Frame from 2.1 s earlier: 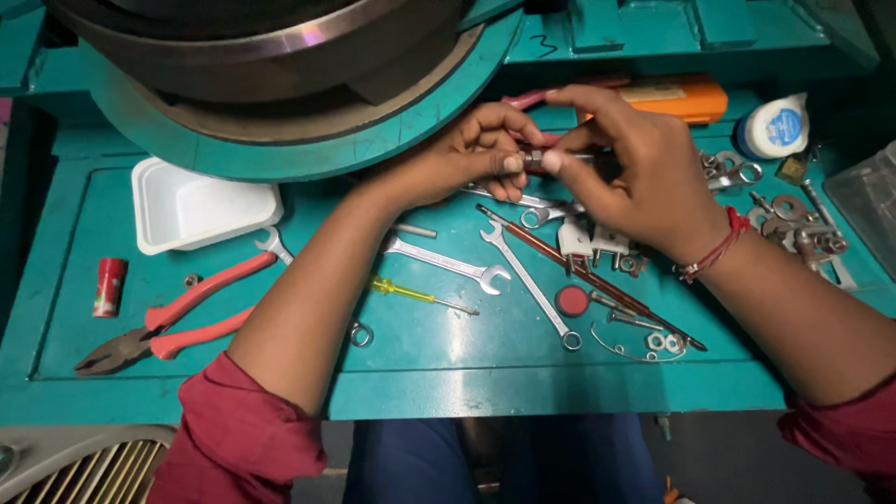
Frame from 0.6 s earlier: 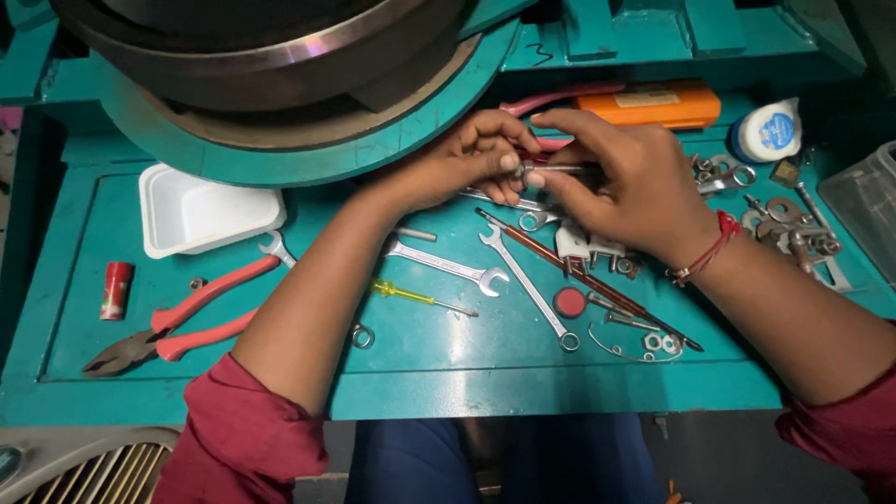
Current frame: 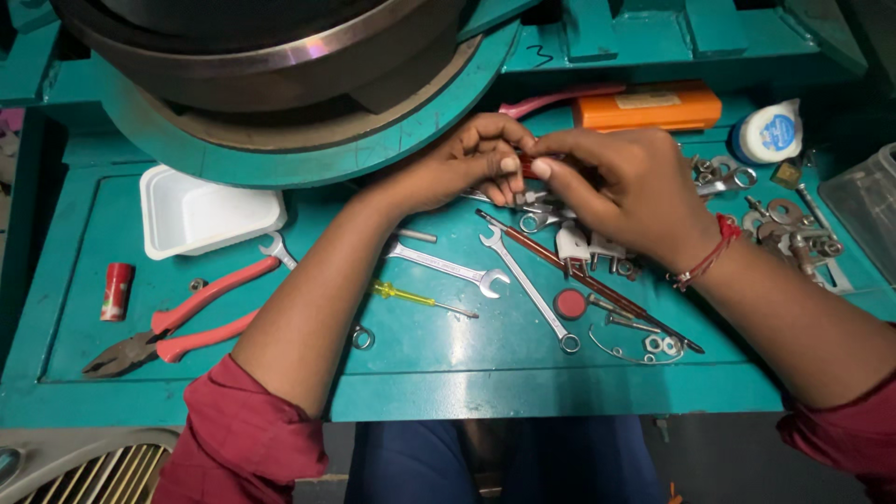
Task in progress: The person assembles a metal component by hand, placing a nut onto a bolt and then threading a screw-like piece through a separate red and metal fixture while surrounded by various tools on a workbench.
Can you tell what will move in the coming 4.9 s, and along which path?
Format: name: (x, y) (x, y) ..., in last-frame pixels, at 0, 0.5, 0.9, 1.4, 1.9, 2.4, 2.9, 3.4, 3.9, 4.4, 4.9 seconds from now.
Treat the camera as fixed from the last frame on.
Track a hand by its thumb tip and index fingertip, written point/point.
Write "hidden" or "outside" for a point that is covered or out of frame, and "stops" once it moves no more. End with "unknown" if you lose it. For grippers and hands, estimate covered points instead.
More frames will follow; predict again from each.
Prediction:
steel bolt with nut fitted: (548, 175) (544, 182) (540, 188) (630, 165) (727, 141) hidden hidden hidden hidden hidden hidden
left hand: (514, 156)/(531, 149) (516, 162)/(535, 159) (518, 157)/(537, 162) (511, 143)/(529, 164) (522, 153)/(535, 173) (533, 167)/(542, 169) (531, 166)/(540, 163) (512, 125)/(544, 139) (516, 132)/(539, 137) (529, 153)/(541, 162) (506, 240)/(511, 207)
right hand: (536, 172)/(538, 146) (539, 169)/(543, 163) (522, 209)/(530, 185) (538, 180)/(562, 199) (710, 185)/(719, 156) (769, 270)/(772, 245) (773, 275)/(769, 234) (547, 210)/(527, 197) (612, 155)/(610, 144) (614, 171)/(645, 156) (556, 196)/(571, 174)

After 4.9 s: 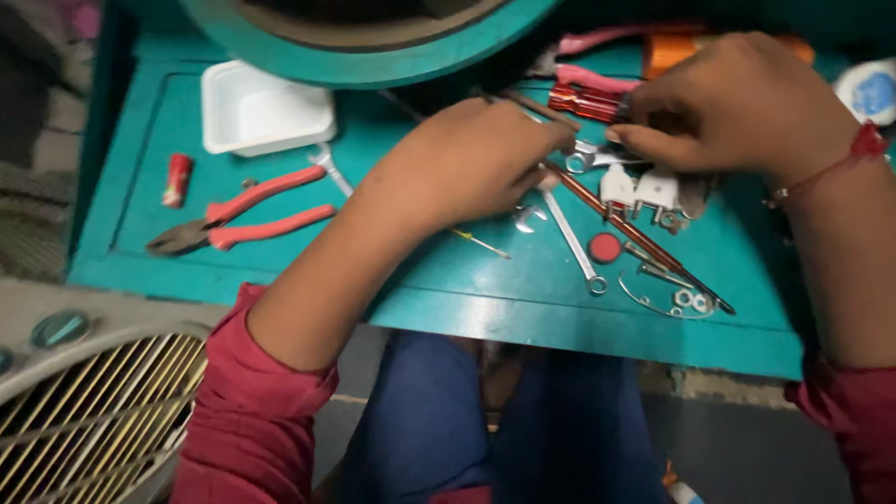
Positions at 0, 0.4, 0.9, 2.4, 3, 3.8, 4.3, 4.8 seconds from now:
long silver hex bolt: hidden (402, 107) (402, 107) (402, 107) (423, 115) (546, 133) (584, 117) (606, 104)
left hand: (551, 179)/(563, 143) (396, 200)/(420, 163) (510, 153)/(522, 118) (373, 103)/(375, 84) (392, 105)/(395, 90) (562, 115)/(573, 123) (589, 133)/(613, 109) (600, 145)/(626, 109)
right hand: (616, 137)/(639, 116) (621, 125)/(646, 111) (620, 134)/(641, 120) (582, 124)/(596, 108) (583, 128)/(602, 109) (590, 131)/(603, 119) (630, 110)/(654, 97) unknown

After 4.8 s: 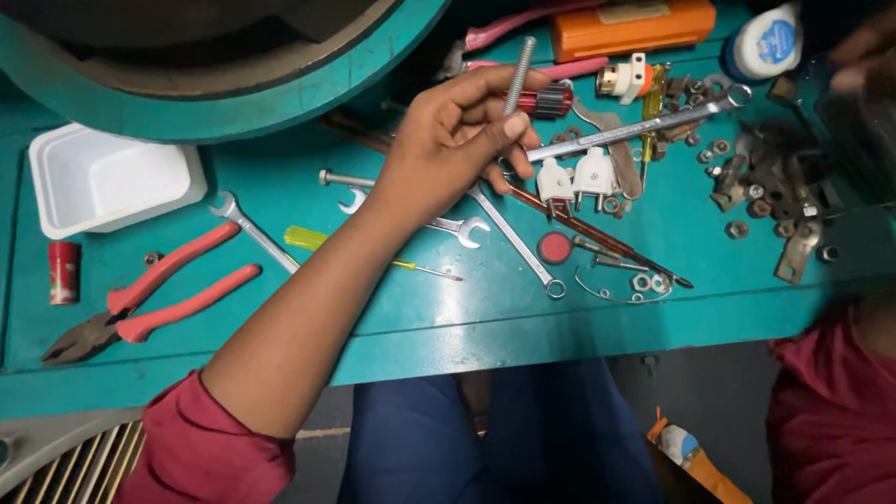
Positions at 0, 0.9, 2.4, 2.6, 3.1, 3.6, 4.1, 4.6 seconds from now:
long silver hex bolt: (517, 87) (514, 95) (505, 79) (513, 91) (516, 69) (515, 89) (498, 99) (502, 101)
silver hex nut: hidden hidden (651, 41) (559, 28) (533, 55) (530, 77) (537, 71) (537, 77)
left hand: (521, 123)/(539, 77) (521, 126)/(538, 86) (508, 95)/(533, 96) (507, 96)/(523, 86) (501, 82)/(528, 77) (503, 93)/(530, 99) (511, 102)/(522, 84) (510, 106)/(523, 79)

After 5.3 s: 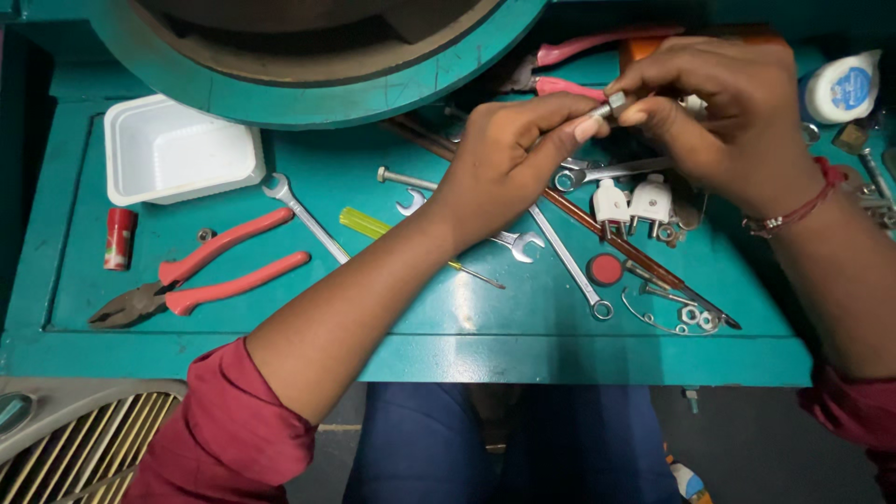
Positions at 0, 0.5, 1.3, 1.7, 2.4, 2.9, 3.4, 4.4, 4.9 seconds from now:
silver hex nut: (617, 102) (616, 106) (620, 117) (619, 120) (618, 124) (614, 119) (608, 107) (648, 85) (617, 89)
left hand: (589, 126)/(606, 110) (589, 127)/(603, 126) (589, 133)/(602, 127) (590, 131)/(602, 132) (588, 136)/(595, 135) (590, 132)/(594, 139) (588, 115)/(582, 148) (572, 113)/(566, 160) (570, 116)/(566, 157)
right hand: (625, 108)/(629, 86) (626, 110)/(630, 95) (618, 127)/(630, 115) (618, 147)/(623, 110) (631, 133)/(625, 92) (611, 117)/(607, 123) (618, 108)/(596, 102) (627, 98)/(622, 85) (610, 107)/(616, 77)

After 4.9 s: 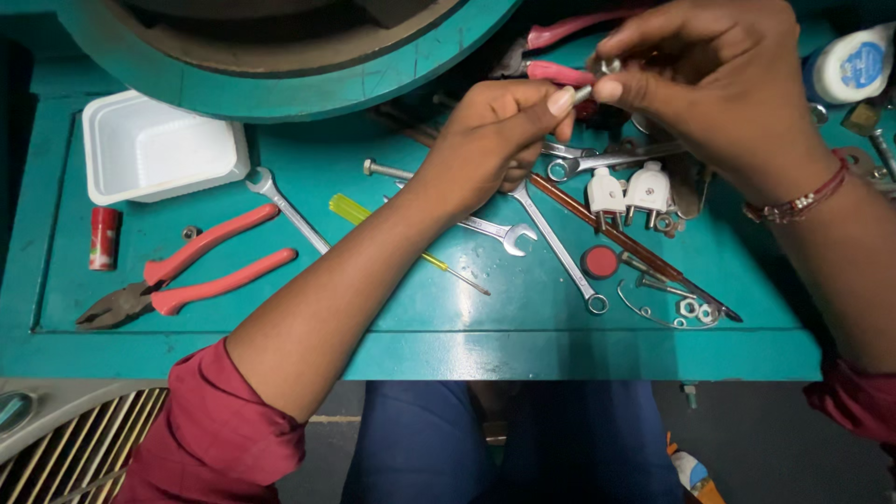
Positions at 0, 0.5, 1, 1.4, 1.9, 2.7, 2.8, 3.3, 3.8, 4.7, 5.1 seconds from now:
long silver hex bolt: (577, 97) (579, 100) (578, 108) (579, 112) (579, 116) (579, 123) (580, 111) (578, 117) (576, 126) (560, 123) (567, 131)
silver hex nut: (609, 66) (596, 89) (594, 101) (595, 104) (614, 105) (645, 108) (683, 104) (667, 127) stops
long steel ring spanner: (661, 148) (661, 148) (661, 148) (661, 148) (661, 148) (661, 148) (661, 148) (661, 148) (701, 185) (700, 177) (700, 177)
left hand: (560, 97)/(558, 140) (563, 101)/(561, 143) (574, 113)/(569, 148) (571, 115)/(570, 152) (579, 134)/(583, 123) (569, 126)/(555, 150) (573, 116)/(553, 147) (572, 119)/(550, 151) (570, 130)/(549, 161) (546, 122)/(549, 160) (458, 46)/(603, 109)
right hand: (602, 85)/(608, 53) (610, 102)/(602, 57) (591, 109)/(600, 89) (598, 109)/(606, 93) (595, 108)/(610, 116) (656, 121)/(657, 92) (685, 124)/(692, 80) (712, 128)/(699, 105) (804, 166)/(826, 170) (741, 142)/(761, 127) (732, 115)/(729, 96)

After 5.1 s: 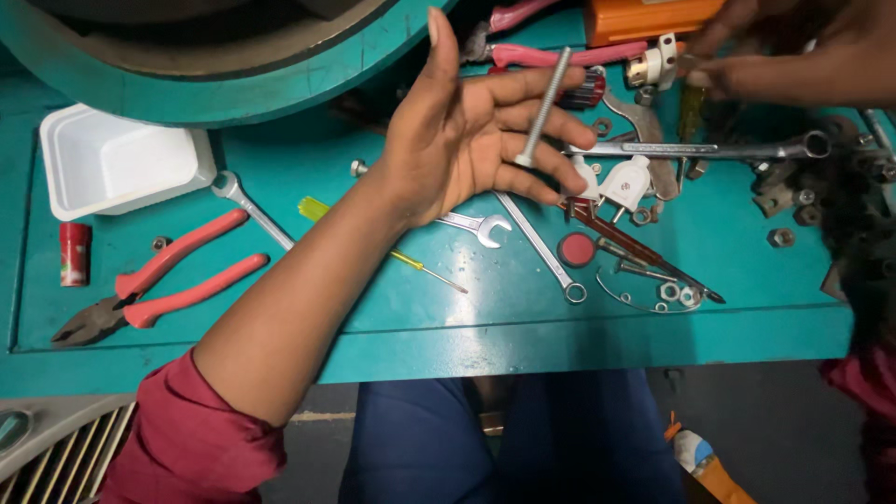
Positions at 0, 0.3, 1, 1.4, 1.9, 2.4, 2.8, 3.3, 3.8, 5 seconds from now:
long silver hex bolt: (545, 106) (557, 112) (569, 109) (565, 102) (558, 93) (546, 92) (542, 79) (531, 58) (524, 62) (515, 69)
silver hex nut: hidden (608, 62) (594, 86) (592, 79) (581, 71) (566, 82) (555, 65) (539, 37) (540, 45) (531, 58)
left hand: (419, 21)/(583, 80) (422, 19)/(596, 82) (554, 131)/(593, 100) (568, 126)/(590, 89) (561, 119)/(562, 111) (545, 105)/(547, 110) (535, 95)/(538, 104) (527, 70)/(533, 78) (502, 57)/(522, 68) (498, 63)/(520, 27)
right hand: (721, 79)/(718, 58) (628, 80)/(628, 41) (610, 87)/(604, 56) (606, 97)/(606, 67) (593, 106)/(584, 49) (585, 112)/(582, 50) (577, 115)/(566, 51) (556, 79)/(538, 3) (549, 72)/(547, 15) (541, 79)/(554, 30)

